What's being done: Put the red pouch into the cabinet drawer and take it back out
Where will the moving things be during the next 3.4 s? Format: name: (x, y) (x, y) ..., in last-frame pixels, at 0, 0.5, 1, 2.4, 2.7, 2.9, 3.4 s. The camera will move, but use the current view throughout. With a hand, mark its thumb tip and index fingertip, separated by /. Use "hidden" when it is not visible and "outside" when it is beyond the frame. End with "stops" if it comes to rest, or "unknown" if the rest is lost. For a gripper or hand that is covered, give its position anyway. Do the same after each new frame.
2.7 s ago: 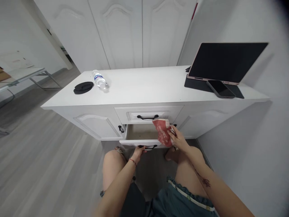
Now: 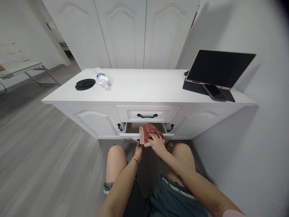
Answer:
red patterned cloth pouch: (150, 134) (162, 133) (162, 139) (142, 138) (135, 138) (131, 140) (132, 145)
left hand: (146, 143)/(145, 143) (146, 140)/(143, 141) (146, 140)/(143, 142) (134, 141)/(138, 142) (129, 141)/(132, 143) (125, 143)/(128, 144) (125, 143)/(128, 144)
right hand: (150, 142)/(147, 140) (162, 140)/(158, 137) (161, 143)/(162, 139) (140, 142)/(138, 137) (133, 142)/(131, 137) (129, 141)/(127, 138) (132, 143)/(132, 143)

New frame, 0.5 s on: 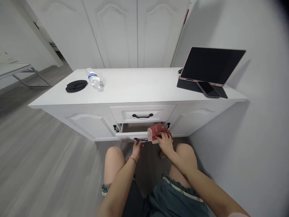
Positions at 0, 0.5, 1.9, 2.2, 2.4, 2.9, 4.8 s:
red patterned cloth pouch: (158, 133) (159, 138) (138, 139) (131, 139) (128, 141) (129, 146) (157, 139)
left hand: (142, 140)/(140, 142) (143, 140)/(140, 142) (131, 141)/(135, 143) (126, 142)/(129, 144) (122, 145)/(125, 145) (122, 144)/(125, 145) (141, 139)/(139, 141)
right hand: (159, 140)/(155, 137) (158, 142)/(159, 138) (137, 143)/(135, 138) (130, 143)/(127, 138) (126, 143)/(124, 139) (129, 144)/(129, 144) (165, 130)/(163, 129)

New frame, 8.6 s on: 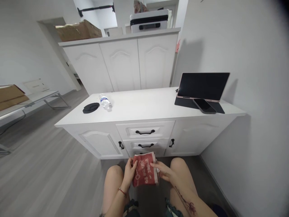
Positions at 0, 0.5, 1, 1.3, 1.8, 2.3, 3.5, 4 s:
red patterned cloth pouch: (145, 169) (148, 169) (150, 173) (158, 172) (158, 170) hidden (139, 140) (134, 149)
white drawer with black handle: (145, 131) (145, 131) (145, 131) (145, 131) (146, 130) (146, 137) (148, 166) (149, 169)
left hand: (138, 160)/(137, 162) (142, 162)/(143, 163) (143, 165)/(141, 165) (142, 150)/(141, 150) (141, 131)/(140, 132) (142, 138)/(140, 142) (141, 168)/(141, 172) (141, 172)/(141, 176)

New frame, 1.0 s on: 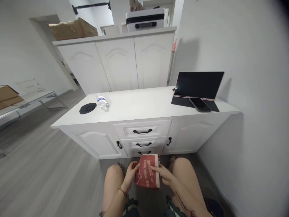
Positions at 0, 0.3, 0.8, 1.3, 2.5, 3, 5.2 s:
red patterned cloth pouch: (148, 171) (155, 170) (155, 168) hidden (136, 139) (132, 148) (157, 147)
white drawer with black handle: (143, 130) (143, 130) (143, 129) (143, 136) (146, 165) (146, 168) (145, 168)
left hand: (140, 164)/(139, 164) (139, 150)/(138, 149) (138, 131)/(138, 131) (139, 138)/(137, 141) (139, 167)/(138, 171) (139, 171)/(139, 174) (138, 170)/(138, 174)
right hand: (153, 162)/(152, 160) (158, 164)/(156, 162) (167, 173)/(164, 166) unknown

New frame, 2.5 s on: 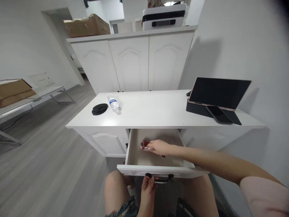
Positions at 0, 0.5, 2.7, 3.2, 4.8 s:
red patterned cloth pouch: (149, 146) (143, 154) (169, 155) (157, 159) (155, 138)
right hand: (152, 151)/(148, 151) (145, 165)/(138, 167) (162, 165)/(163, 163) (155, 171)/(152, 169) (151, 140)/(150, 137)

